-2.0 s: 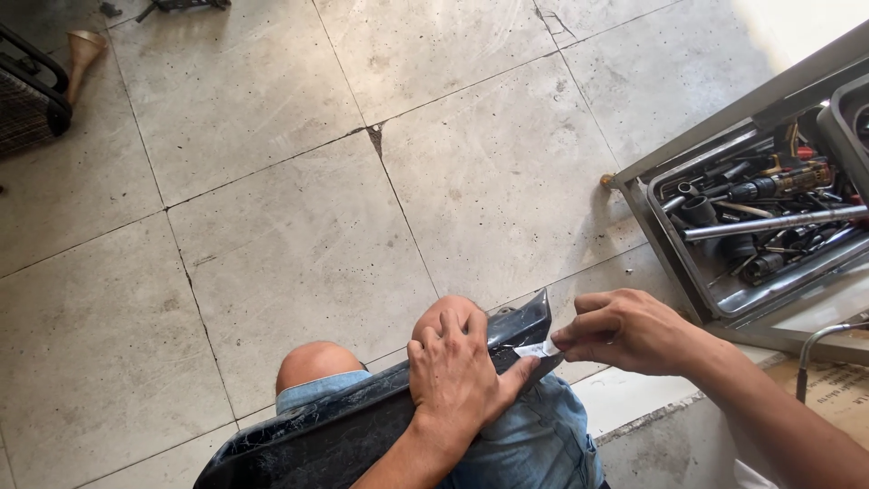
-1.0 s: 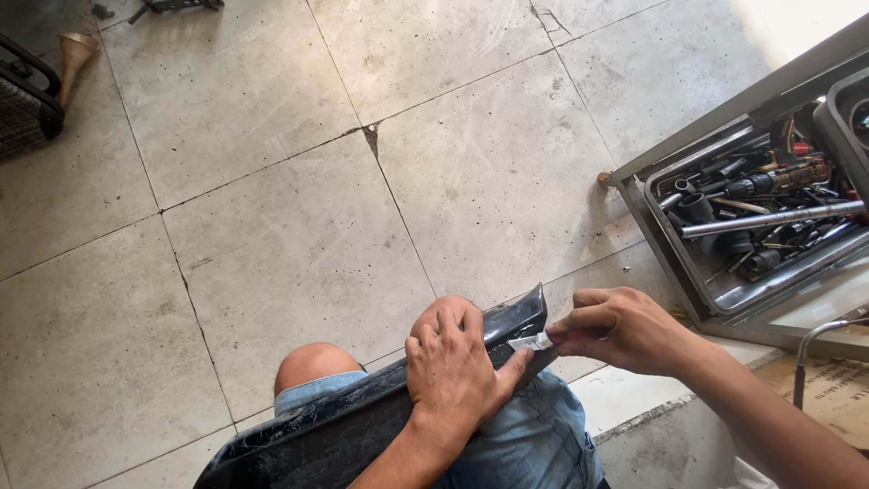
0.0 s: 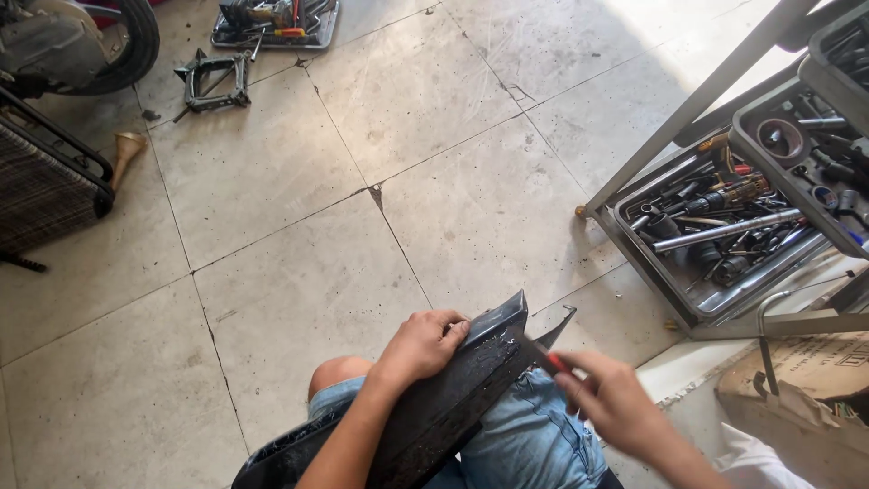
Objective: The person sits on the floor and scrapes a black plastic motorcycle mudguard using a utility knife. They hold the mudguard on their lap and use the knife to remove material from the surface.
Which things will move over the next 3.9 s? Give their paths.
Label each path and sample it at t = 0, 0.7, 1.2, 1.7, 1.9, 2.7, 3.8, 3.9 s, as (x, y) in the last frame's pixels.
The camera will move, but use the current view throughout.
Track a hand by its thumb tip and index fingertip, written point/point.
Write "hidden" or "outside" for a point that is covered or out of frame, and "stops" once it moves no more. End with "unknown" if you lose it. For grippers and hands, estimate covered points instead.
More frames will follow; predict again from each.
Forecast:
black plastic mudguard: (407, 421) (394, 432) (416, 441) (424, 441) (425, 439) (384, 422) (332, 393) (329, 402)
red utility knife: (557, 363) (530, 369) (527, 357) (518, 385) (497, 400) (561, 312) (529, 399) (535, 402)
left hand: (467, 325)/(467, 324) (458, 381)/(451, 332) (452, 401)/(433, 334) (452, 408)/(428, 340) (450, 409)/(426, 341) (426, 388)/(418, 320) (473, 426)/(430, 341) (481, 430)/(443, 340)
right hand: (553, 378)/(550, 353) (536, 387)/(536, 354) (524, 393)/(523, 364) (515, 404)/(515, 371) (513, 405)/(510, 373) (550, 338)/(552, 313) (525, 419)/(503, 399) (529, 426)/(509, 401)

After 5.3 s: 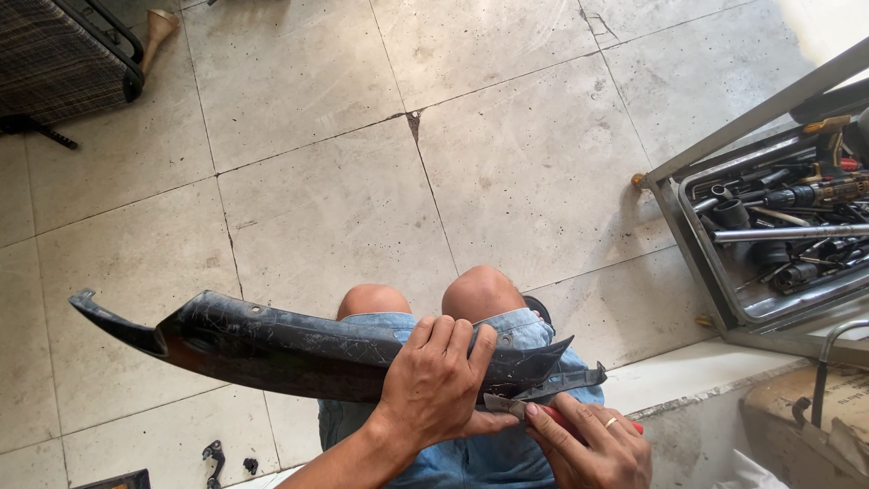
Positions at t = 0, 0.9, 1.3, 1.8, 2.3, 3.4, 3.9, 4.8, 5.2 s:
black plastic mudguard: (333, 360) (327, 376) (326, 374) (325, 376) (323, 381) (336, 369) (343, 365) (338, 367) (349, 359)
red utility knife: (557, 416) (545, 394) (540, 415) (537, 414) (535, 408) (530, 405) (534, 395) (544, 391) (558, 402)
left hand: (519, 429)/(476, 338) (531, 411)/(468, 325) (524, 430)/(488, 325) (518, 429)/(485, 333) (525, 423)/(471, 336) (521, 419)/(467, 327) (522, 407)/(462, 325) (532, 408)/(467, 330) (524, 418)/(474, 328)
right hand: (535, 434)/(530, 404) (534, 408)/(541, 381) (530, 428)/(536, 401) (521, 429)/(526, 403) (524, 420)/(533, 395) (519, 419)/(527, 392) (522, 409)/(531, 382) (533, 408)/(535, 379) (537, 424)/(530, 394)

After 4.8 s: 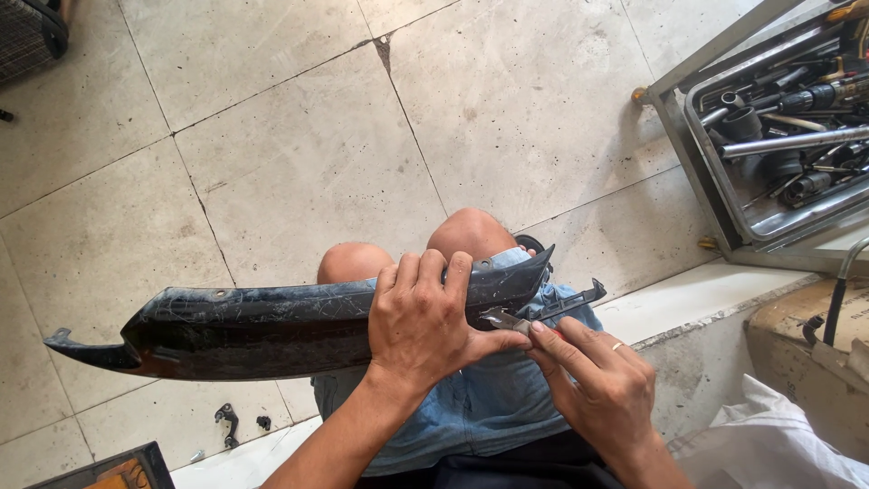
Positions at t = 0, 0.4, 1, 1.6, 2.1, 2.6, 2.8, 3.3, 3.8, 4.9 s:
black plastic mudguard: (315, 330) (327, 321) (318, 323) (326, 318) (323, 309) (323, 322) (283, 333) (307, 336) (311, 330) (317, 326)
red utility knife: (543, 333) (559, 343) (574, 301) (571, 338) (536, 300) (538, 292) (559, 290) (566, 320) (565, 324) (574, 307)
left hand: (531, 352)/(456, 277) (523, 363)/(463, 273) (537, 329)/(464, 271) (506, 269)/(479, 230) (444, 224)/(451, 206) (442, 285)/(426, 251) (448, 284)/(426, 251) (458, 290)/(443, 265) (467, 286)/(438, 273) (473, 287)/(439, 277)
right hand: (532, 351)/(533, 322) (537, 367)/(528, 338) (553, 330)/(540, 306) (584, 314)/(566, 301) (539, 302)/(535, 287) (540, 301)/(542, 272) (550, 305)/(559, 269) (549, 338)/(539, 311) (558, 338)/(548, 310) (570, 328)/(555, 300)

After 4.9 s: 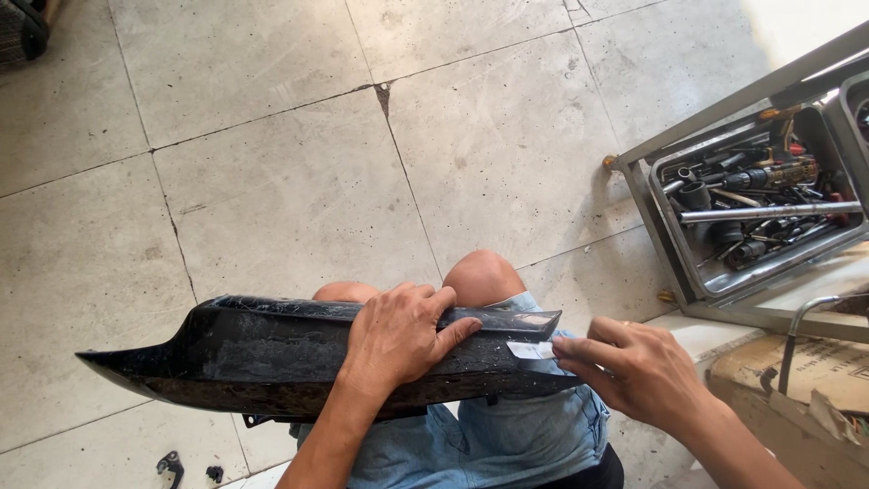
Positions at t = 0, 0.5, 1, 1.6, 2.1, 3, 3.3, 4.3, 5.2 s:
red utility knife: (570, 350) (574, 363) (586, 340) (557, 375) (559, 361) (567, 372) stops
right hand: (566, 370)/(553, 343) (571, 375)/(561, 351) (565, 361)/(557, 339) (557, 382)/(551, 358) (552, 377)/(545, 351) (563, 378)/(559, 361) (557, 376)/(548, 352) stops

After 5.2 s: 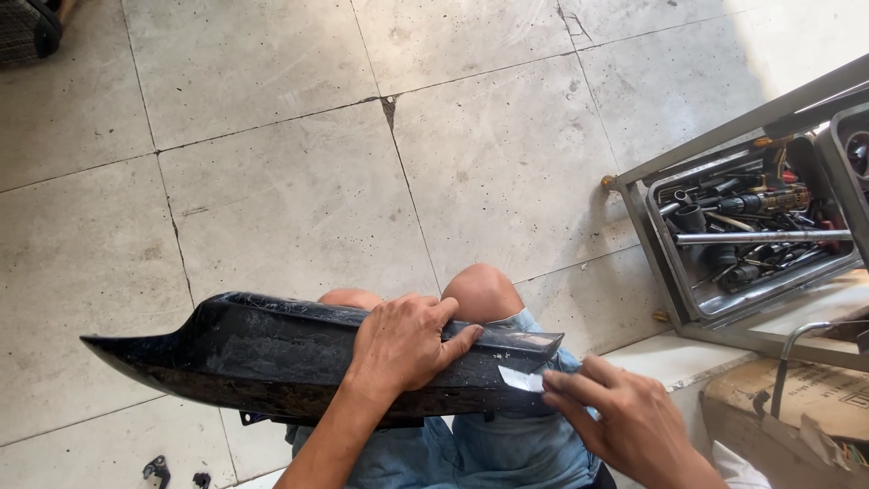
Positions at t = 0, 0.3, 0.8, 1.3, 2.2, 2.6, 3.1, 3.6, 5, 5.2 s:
black plastic mudguard: (326, 364) (326, 363) (335, 362) (331, 369) (327, 374) (331, 372) (330, 372) (328, 371) (407, 385) (403, 390)
red utility knife: (557, 386) (556, 385) (555, 383) (551, 385) (563, 378) (552, 390) (550, 393) (556, 390) (592, 311) (533, 354)
left hand: (480, 333)/(444, 331) (480, 332)/(444, 330) (480, 329)/(442, 330) (479, 330)/(439, 330) (481, 329)/(441, 331) (482, 329)/(442, 332) (482, 328)/(441, 331) (480, 327)/(438, 330) (440, 288)/(409, 311) (442, 291)/(412, 317)
right hand: (551, 399)/(547, 373) (551, 395)/(546, 372) (554, 390)/(552, 370) (547, 396)/(543, 375) (548, 391)/(551, 374) (545, 398)/(544, 377) (540, 404)/(540, 382) (543, 402)/(544, 381) (570, 316)/(597, 288) (543, 346)/(541, 325)

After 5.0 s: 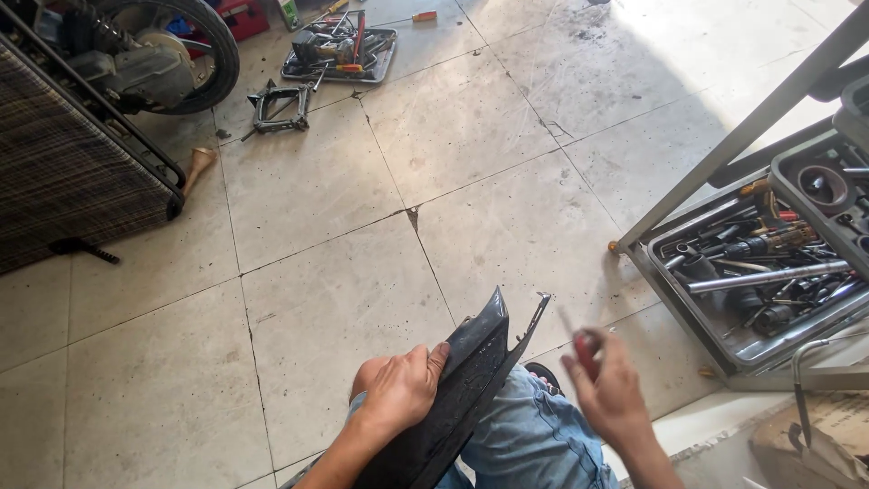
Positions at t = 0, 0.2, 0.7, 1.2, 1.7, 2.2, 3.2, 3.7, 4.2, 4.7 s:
black plastic mudguard: (428, 435) (425, 441) (434, 432) (435, 441) (420, 450) (415, 448) (431, 438) (434, 427) (431, 399) (433, 408)
red utility knife: (584, 353) (535, 397) (563, 373) (514, 387) (531, 370) (563, 372) (478, 488) (591, 358) (559, 366) (521, 371)
left hand: (446, 345)/(426, 371) (448, 348)/(429, 376) (459, 332)/(446, 358) (447, 342)/(431, 336) outside/(351, 440) (380, 483)/(350, 434) (405, 477)/(371, 437) (386, 418)/(383, 427) (431, 453)/(382, 378) (416, 451)/(380, 385)
right hand: (564, 360)/(585, 332) (541, 387)/(539, 370) (555, 368)/(558, 359) (515, 399)/(515, 379) (526, 378)/(531, 364) (556, 380)/(557, 364) (509, 477)/(485, 450) (588, 391)/(593, 339) (559, 395)/(559, 352) (523, 399)/(522, 355)

